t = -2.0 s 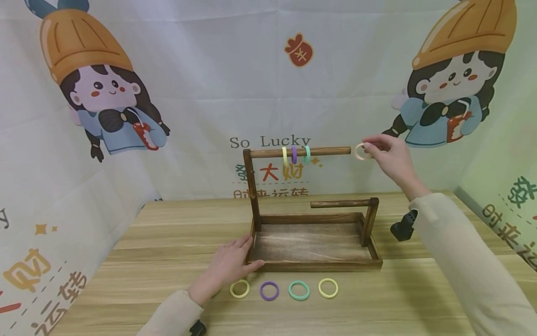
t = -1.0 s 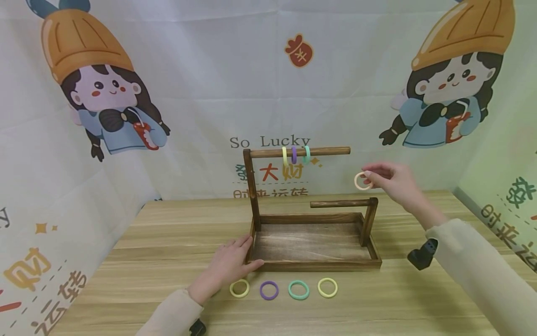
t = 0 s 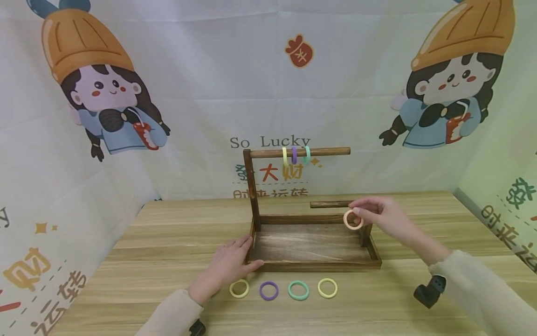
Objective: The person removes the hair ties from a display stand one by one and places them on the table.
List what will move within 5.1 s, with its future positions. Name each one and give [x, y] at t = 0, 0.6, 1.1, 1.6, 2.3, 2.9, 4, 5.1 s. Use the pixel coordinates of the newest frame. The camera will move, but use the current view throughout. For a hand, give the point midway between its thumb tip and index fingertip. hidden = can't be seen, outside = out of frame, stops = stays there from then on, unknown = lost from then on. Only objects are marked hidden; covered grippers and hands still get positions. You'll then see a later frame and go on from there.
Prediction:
peach hair tie: [353, 219] [354, 249] [354, 271] [353, 287] stops
right hand: [339, 206] [339, 233] [338, 254] [335, 269] [338, 270] [341, 248] [335, 186] [311, 152]

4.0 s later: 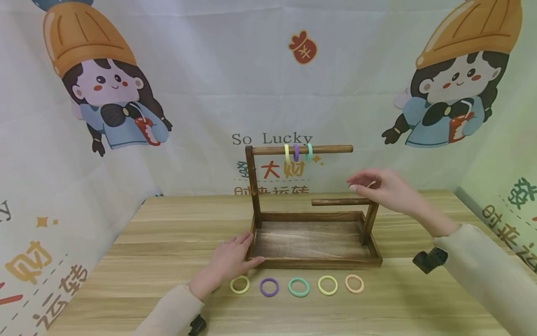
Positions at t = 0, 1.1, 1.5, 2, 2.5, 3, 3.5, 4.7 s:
mint green hair tie: [310, 152] [310, 152] [310, 152] [311, 152] [309, 153] [313, 152] [327, 150] [357, 149]
right hand: [337, 184] [314, 150] [303, 152] [298, 154] [298, 154] [298, 156] [312, 154] [340, 151]

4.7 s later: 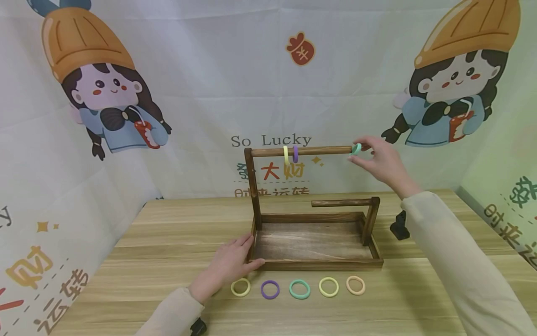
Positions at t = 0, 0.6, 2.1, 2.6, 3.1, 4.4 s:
mint green hair tie: [357, 149] [366, 155] [382, 191] [386, 208] [385, 230] [383, 279]
right hand: [339, 152] [349, 155] [365, 189] [368, 205] [368, 225] [364, 271]

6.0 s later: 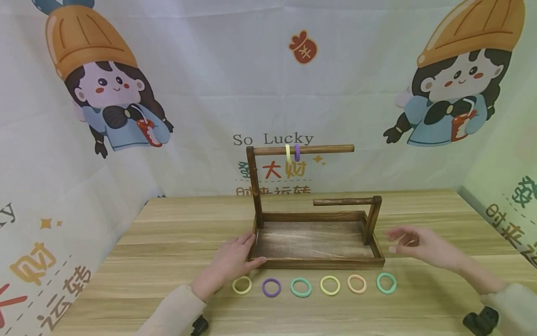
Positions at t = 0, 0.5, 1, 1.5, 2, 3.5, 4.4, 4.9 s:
right hand: [373, 236] [370, 210] [363, 194] [354, 183] [336, 176] [293, 149] [287, 154] [287, 154]

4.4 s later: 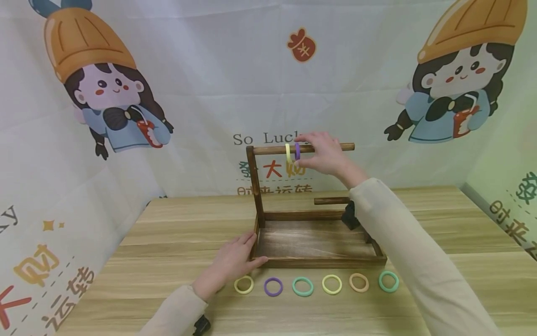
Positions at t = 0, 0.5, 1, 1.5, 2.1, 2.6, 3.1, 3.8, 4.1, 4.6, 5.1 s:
purple hair tie: [297, 151] [299, 151] [314, 147] [327, 145] [339, 145] [350, 145] [358, 145] [373, 155] [380, 161] [390, 172] [398, 184]
right hand: [287, 153] [287, 153] [302, 150] [312, 148] [324, 148] [333, 148] [340, 148] [355, 156] [362, 161] [372, 171] [380, 182]

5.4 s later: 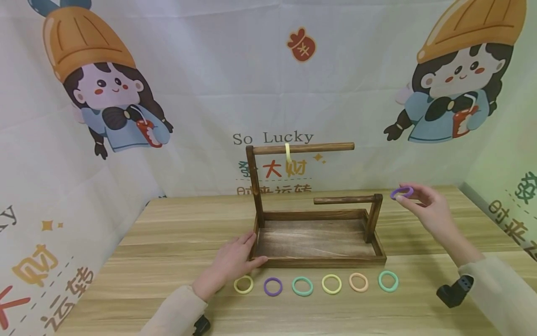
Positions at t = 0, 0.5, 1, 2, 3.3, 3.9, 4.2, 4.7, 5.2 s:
purple hair tie: [402, 192] [407, 212] [411, 233] [413, 267] [421, 277] stops
right hand: [383, 190] [387, 208] [391, 228] [394, 258] [401, 255] [391, 229] [386, 218] [382, 197] [368, 182]

